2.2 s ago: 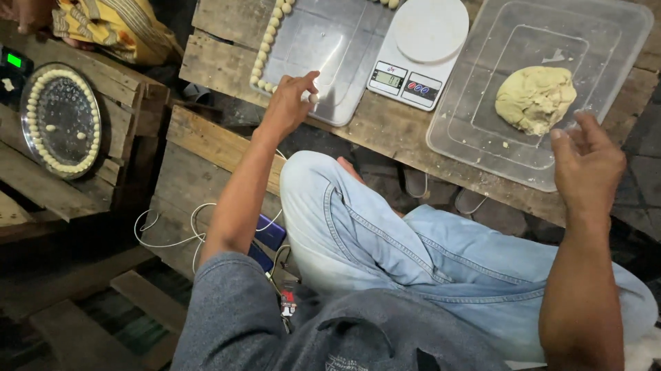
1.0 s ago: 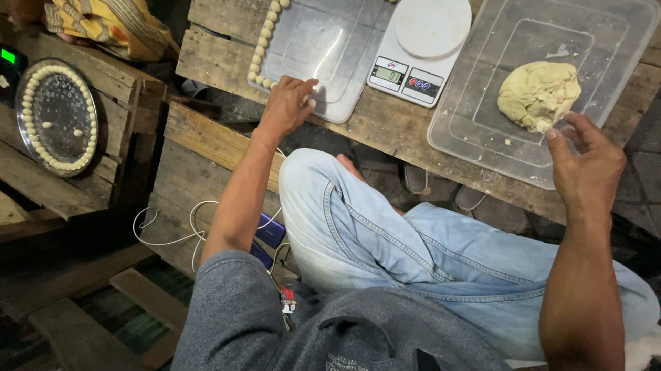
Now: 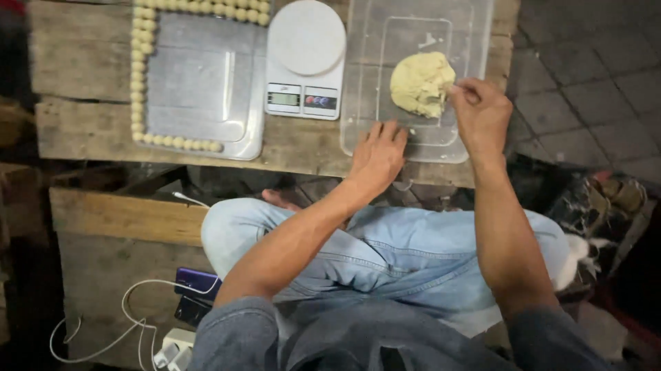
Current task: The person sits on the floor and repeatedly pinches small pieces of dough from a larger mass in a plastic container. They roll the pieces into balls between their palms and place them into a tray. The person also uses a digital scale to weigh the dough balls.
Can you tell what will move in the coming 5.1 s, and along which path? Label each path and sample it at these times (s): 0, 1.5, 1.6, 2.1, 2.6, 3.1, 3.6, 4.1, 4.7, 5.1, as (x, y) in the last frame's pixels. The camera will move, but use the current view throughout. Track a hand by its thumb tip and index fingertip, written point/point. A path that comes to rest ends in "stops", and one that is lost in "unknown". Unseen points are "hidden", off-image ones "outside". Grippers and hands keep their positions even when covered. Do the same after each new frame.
small dough ball: (447, 89) (400, 104) (391, 93) (313, 43) (309, 43) (304, 47) (393, 112) (412, 98) (417, 119) (409, 103)
left hand: (403, 158)/(404, 135) (407, 107)/(401, 98) (392, 94)/(388, 88) (320, 58)/(308, 36) (394, 118)/(402, 114) (322, 58)/(313, 42) (394, 113)/(391, 107) (405, 104)/(403, 105) (418, 125)/(419, 103) (413, 106)/(407, 97)
right hand: (448, 93)/(457, 87) (405, 113)/(410, 101) (405, 110)/(407, 95) (420, 99)/(420, 91) (436, 85)/(436, 83) (430, 90)/(430, 89) (397, 118)/(400, 103) (413, 106)/(414, 95) (419, 115)/(419, 122) (415, 108)/(414, 103)

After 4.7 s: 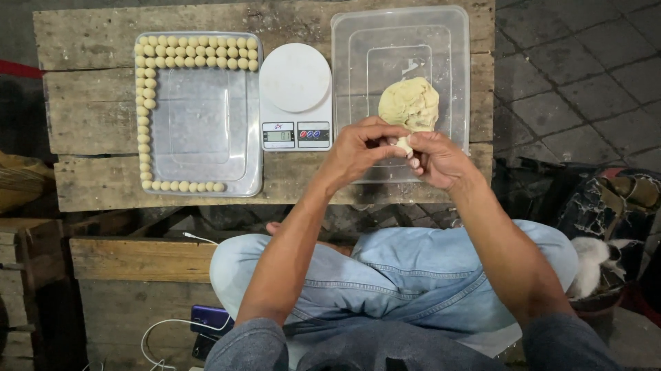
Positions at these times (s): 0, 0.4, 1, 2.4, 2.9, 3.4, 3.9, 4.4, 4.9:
small dough ball: (404, 145) (394, 131) (397, 136) hidden hidden hidden hidden hidden (273, 340)
left hand: (404, 152)/(403, 130) (398, 134)/(392, 125) (394, 127)/(399, 134) (393, 165)/(398, 144) (373, 193)/(371, 159) (389, 169)/(400, 100) (373, 156)/(416, 131) (385, 274)/(394, 267) (282, 331)/(278, 311)
right hand: (407, 138)/(408, 145) (402, 132)/(401, 128) (402, 136)/(405, 127) (400, 122)/(401, 105) (386, 169)/(384, 120) (395, 171)/(394, 113) (371, 228)/(369, 180) (407, 339)/(407, 290) outside

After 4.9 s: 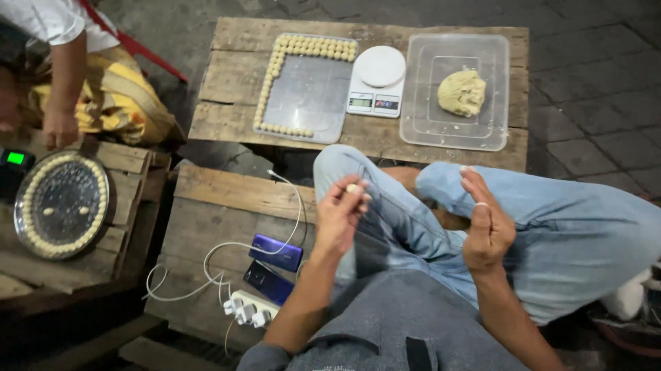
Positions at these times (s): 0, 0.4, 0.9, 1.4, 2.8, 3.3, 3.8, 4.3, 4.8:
small dough ball: (353, 190) (289, 173) (306, 129) hidden (318, 133) stops
small dough ball: hidden hidden hidden hidden (472, 114) (474, 113) (480, 114) (429, 138) (406, 127)
left hand: (359, 189)/(357, 178) (296, 172)/(287, 164) (307, 137)/(301, 123) (316, 135)/(316, 128) (402, 157)/(404, 145) (405, 154)/(406, 146) (404, 154)/(405, 146) (424, 141)/(417, 131) (403, 121)/(402, 121)
right hand: (481, 203)/(462, 180) (468, 179)/(456, 168) (438, 175)/(431, 172) (436, 171)/(430, 169) (466, 113)/(478, 111) (470, 114)/(477, 111) (479, 111)/(484, 108) (430, 141)/(435, 128) (446, 146)/(444, 141)

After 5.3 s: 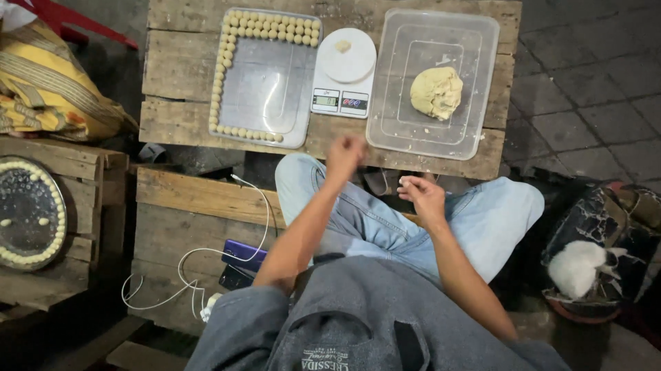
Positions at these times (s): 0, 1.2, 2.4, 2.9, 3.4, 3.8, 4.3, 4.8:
small dough ball: (343, 46) hidden (392, 175) hidden hidden hidden hidden hidden
left hand: (362, 139)/(362, 144) (339, 44)/(341, 51) (393, 170)/(392, 173) (390, 161)/(401, 157) (376, 154)/(380, 124) (373, 140)/(388, 120) (394, 166)/(410, 164) (377, 145)/(408, 147)
right hand: (405, 182)/(405, 177) (422, 186)/(420, 184) (394, 183)/(398, 167) (381, 179)/(385, 172) (368, 173)/(368, 131) (361, 184)/(356, 127) (358, 190)/(357, 139) (375, 186)/(377, 138)

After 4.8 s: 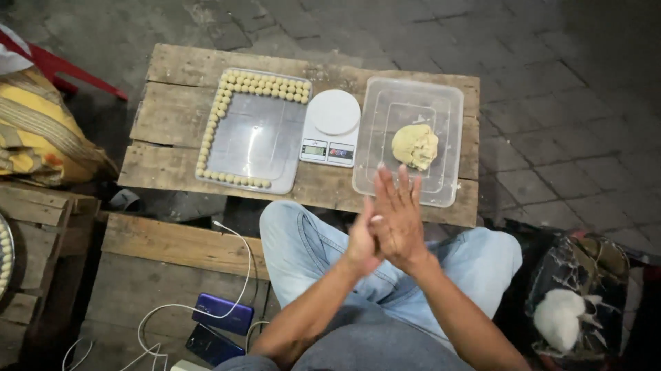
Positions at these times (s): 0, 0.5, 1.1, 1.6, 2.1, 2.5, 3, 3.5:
small dough ball: hidden hidden hidden hidden (376, 227) (259, 182) (272, 185) (272, 186)
left hand: (369, 188)/(399, 190) (362, 235)/(364, 203) (385, 193)/(394, 190) (375, 190)/(388, 190) (373, 225)/(373, 221) (272, 185)/(268, 173) (272, 190)/(275, 180) (271, 188)/(271, 182)
right hand: (370, 226)/(371, 181) (377, 217)/(376, 172) (364, 226)/(360, 179) (364, 232)/(365, 195) (411, 219)/(412, 194) (397, 227)/(397, 214) (392, 226)/(391, 214) (393, 227)/(390, 215)

